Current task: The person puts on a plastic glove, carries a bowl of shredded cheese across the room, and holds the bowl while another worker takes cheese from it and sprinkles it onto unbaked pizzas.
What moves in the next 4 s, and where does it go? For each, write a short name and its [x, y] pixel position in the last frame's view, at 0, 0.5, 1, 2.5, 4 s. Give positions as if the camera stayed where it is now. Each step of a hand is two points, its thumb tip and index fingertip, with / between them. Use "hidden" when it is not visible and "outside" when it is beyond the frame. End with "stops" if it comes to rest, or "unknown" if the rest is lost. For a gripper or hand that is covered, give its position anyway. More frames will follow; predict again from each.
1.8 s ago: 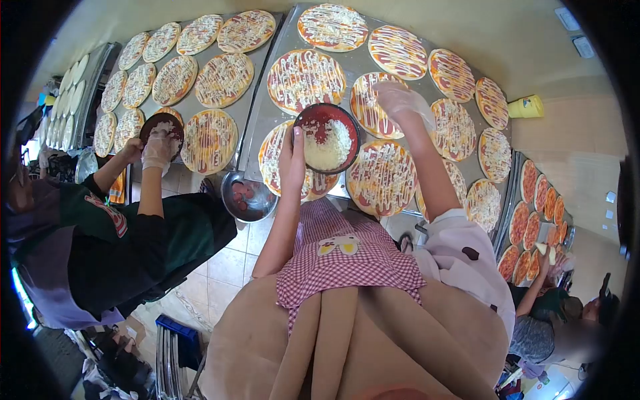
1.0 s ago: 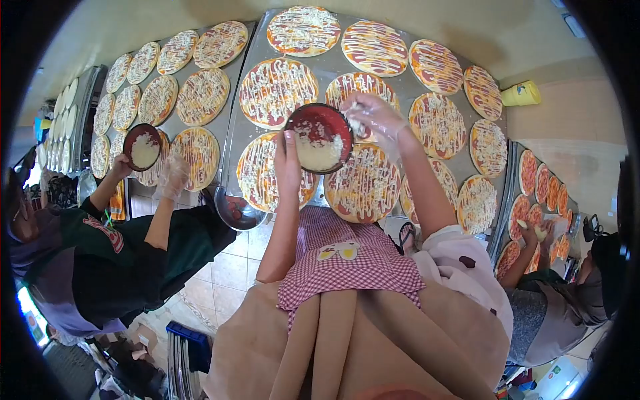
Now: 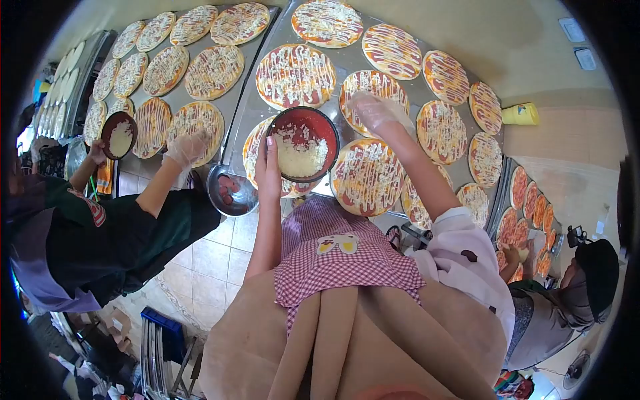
red and black bowl of shredded cheese: [303, 144] [310, 144] [335, 129] [355, 124] [361, 125]
left hand: [270, 137]/[272, 132] [278, 137]/[279, 130] [312, 116]/[305, 116] [335, 113]/[326, 108] [339, 112]/[331, 107]
right hand: [358, 107]/[354, 106] [373, 86]/[367, 81] [370, 108]/[364, 100] [363, 139]/[359, 131] [356, 146]/[356, 138]

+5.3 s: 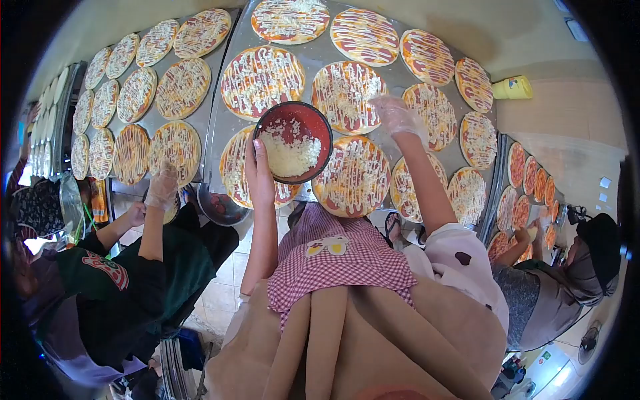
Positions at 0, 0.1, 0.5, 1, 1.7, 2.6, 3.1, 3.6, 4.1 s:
red and black bowl of shredded cheese: [293, 142] [293, 144] [295, 149] [301, 153] [410, 134] [468, 108] [463, 106] [467, 95] [480, 96]
left hand: [256, 140]/[259, 134] [257, 142]/[258, 136] [259, 146]/[260, 135] [266, 148]/[265, 136] [394, 113]/[390, 114] [461, 90]/[452, 93] [458, 87]/[443, 89] [464, 77]/[446, 74] [479, 78]/[464, 79]
right hand: [375, 106]/[372, 101] [375, 108]/[372, 102] [364, 118]/[354, 112] [368, 113]/[366, 108] [410, 155]/[408, 143] [486, 68]/[483, 68] [472, 66]/[468, 64] [480, 92]/[474, 89] [475, 106]/[470, 99]

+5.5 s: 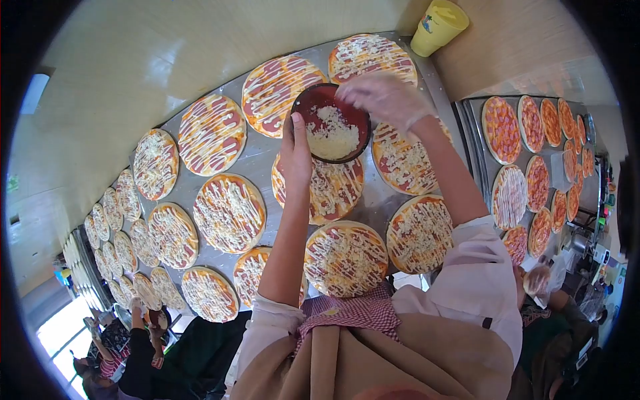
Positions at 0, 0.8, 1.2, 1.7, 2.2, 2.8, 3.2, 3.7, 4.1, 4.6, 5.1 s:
red and black bowl of shredded cheese: [331, 123] [324, 120] [325, 127] [329, 130] [306, 160] [214, 333] [210, 350] [208, 351] [208, 340] [199, 347] [207, 341]
left hand: [295, 116]/[293, 114] [284, 117]/[286, 115] [285, 123]/[290, 118] [290, 127]/[290, 123] [269, 163]/[264, 152] [200, 340]/[199, 321] [196, 358]/[200, 339] [191, 355]/[197, 333] [191, 346]/[200, 324] [184, 352]/[190, 332] [188, 345]/[195, 324]
right hand: [354, 100]/[344, 90] [380, 52]/[381, 49] [384, 68]/[382, 64] [401, 60]/[400, 59] [406, 61]/[394, 58] [228, 351]/[213, 336] [225, 369]/[215, 358] [226, 362]/[215, 355] [217, 367]/[211, 362] [199, 372]/[195, 369] [196, 367]/[191, 363]

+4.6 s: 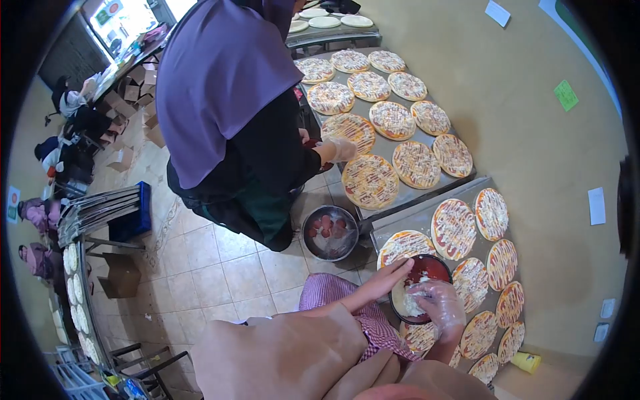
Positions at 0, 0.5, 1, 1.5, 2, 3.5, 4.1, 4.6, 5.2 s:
red and black bowl of shredded cheese: [421, 288] [433, 300] [440, 297] [429, 285] [438, 287] [399, 239] [408, 259] [412, 274] [404, 278]
left hand: [409, 262]/[408, 260] [427, 276]/[420, 270] [436, 271]/[430, 268] [422, 260]/[418, 254] [435, 261]/[429, 259] [379, 224]/[358, 199] [391, 241]/[367, 211] [397, 257]/[376, 226] [390, 263]/[373, 233]
right hand: [418, 302]/[415, 292] [438, 303]/[437, 295] [445, 300]/[445, 292] [434, 286]/[433, 279] [441, 287]/[440, 280] [402, 248]/[402, 242] [412, 261]/[413, 252] [414, 276]/[416, 269] [405, 279]/[405, 271]

